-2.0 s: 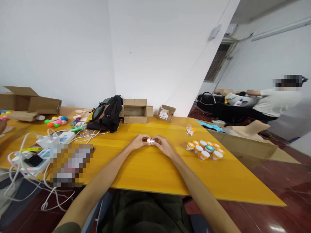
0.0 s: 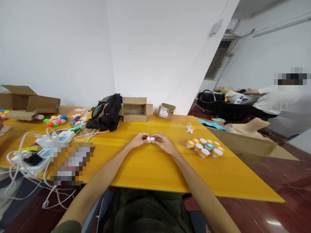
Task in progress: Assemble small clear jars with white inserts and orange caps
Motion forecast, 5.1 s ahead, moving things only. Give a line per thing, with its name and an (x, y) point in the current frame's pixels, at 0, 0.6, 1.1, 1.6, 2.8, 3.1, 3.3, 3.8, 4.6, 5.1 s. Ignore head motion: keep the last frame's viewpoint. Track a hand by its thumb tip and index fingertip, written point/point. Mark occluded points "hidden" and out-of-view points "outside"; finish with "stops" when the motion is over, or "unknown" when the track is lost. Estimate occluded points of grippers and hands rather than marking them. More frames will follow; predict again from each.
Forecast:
right hand: (151, 142)/(149, 139) (150, 141)/(151, 141) (150, 142)/(151, 140) (151, 141)/(151, 141) (151, 139)/(153, 145) (150, 139)/(151, 141) (150, 140)/(152, 142) (151, 138)/(154, 143) (150, 141)/(151, 141) (151, 139)/(152, 139)

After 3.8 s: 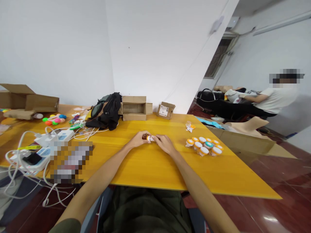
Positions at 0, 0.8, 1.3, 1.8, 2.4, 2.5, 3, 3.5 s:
left hand: (152, 144)/(151, 138) (152, 143)/(150, 138) (152, 142)/(151, 136) (151, 139)/(150, 135) stops
right hand: (150, 137)/(153, 142) (149, 140)/(150, 139) (150, 138)/(151, 138) (151, 137)/(152, 136) (150, 137)/(152, 134) (151, 137)/(152, 134) (151, 136)/(152, 134) (150, 138)/(151, 141)

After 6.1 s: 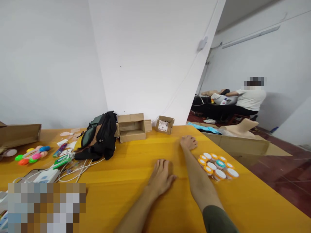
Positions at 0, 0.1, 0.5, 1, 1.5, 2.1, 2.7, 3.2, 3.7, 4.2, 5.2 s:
orange cap: hidden hidden hidden hidden (158, 179) (163, 185) stops
round white insert: hidden hidden hidden hidden (151, 169) (155, 171) (154, 175) (151, 167) (152, 169) stops
left hand: (175, 176)/(172, 164) (174, 174)/(171, 162) (155, 156)/(152, 150) (144, 157)/(146, 154) (141, 165)/(146, 161) (140, 173)/(146, 160) (139, 170)/(145, 160) (140, 168)/(145, 159) (142, 169)/(146, 159) (143, 170)/(150, 166) (152, 172)/(154, 170)
right hand: (179, 135)/(178, 135) (177, 137)/(176, 136) (157, 149)/(156, 148) (143, 162)/(140, 159) (146, 173)/(143, 164) (154, 174)/(148, 168) (154, 179)/(150, 176) (154, 174)/(149, 167) (158, 168)/(152, 169) (158, 167)/(153, 166) (159, 164)/(156, 166)

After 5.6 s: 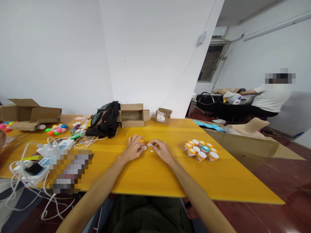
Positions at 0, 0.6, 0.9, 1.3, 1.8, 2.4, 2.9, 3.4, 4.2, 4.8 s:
left hand: (145, 148)/(146, 149) (147, 149)/(148, 147) (139, 150)/(144, 144) (136, 147)/(139, 142) (140, 148)/(143, 144) (146, 148)/(146, 146) (148, 154)/(151, 151) (146, 153)/(150, 150) (147, 153)/(148, 152) (147, 154)/(148, 153)
right hand: (150, 145)/(149, 147) (150, 148)/(149, 150) (151, 148)/(150, 150) (151, 149)/(148, 152) (151, 151)/(148, 152) (150, 148)/(146, 149) (154, 146)/(150, 145) (150, 151)/(151, 151) (151, 151)/(150, 153) (148, 152)/(148, 153)

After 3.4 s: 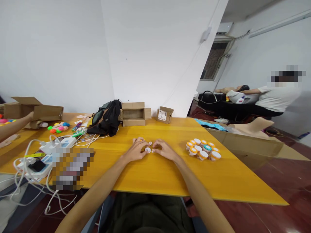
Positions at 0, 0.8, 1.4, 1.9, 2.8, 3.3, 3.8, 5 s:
left hand: (148, 151)/(151, 148) (148, 152)/(149, 151) (148, 153)/(149, 151) (148, 153)/(149, 151) (148, 153)/(149, 151) (142, 149)/(144, 146) (138, 147)/(142, 147) (147, 149)/(147, 153)
right hand: (152, 150)/(152, 149) (152, 150)/(151, 152) (149, 150)/(149, 152) (149, 150)/(148, 152) (149, 149)/(147, 152) (151, 147)/(149, 149) (148, 154)/(147, 150) (147, 155)/(146, 152)

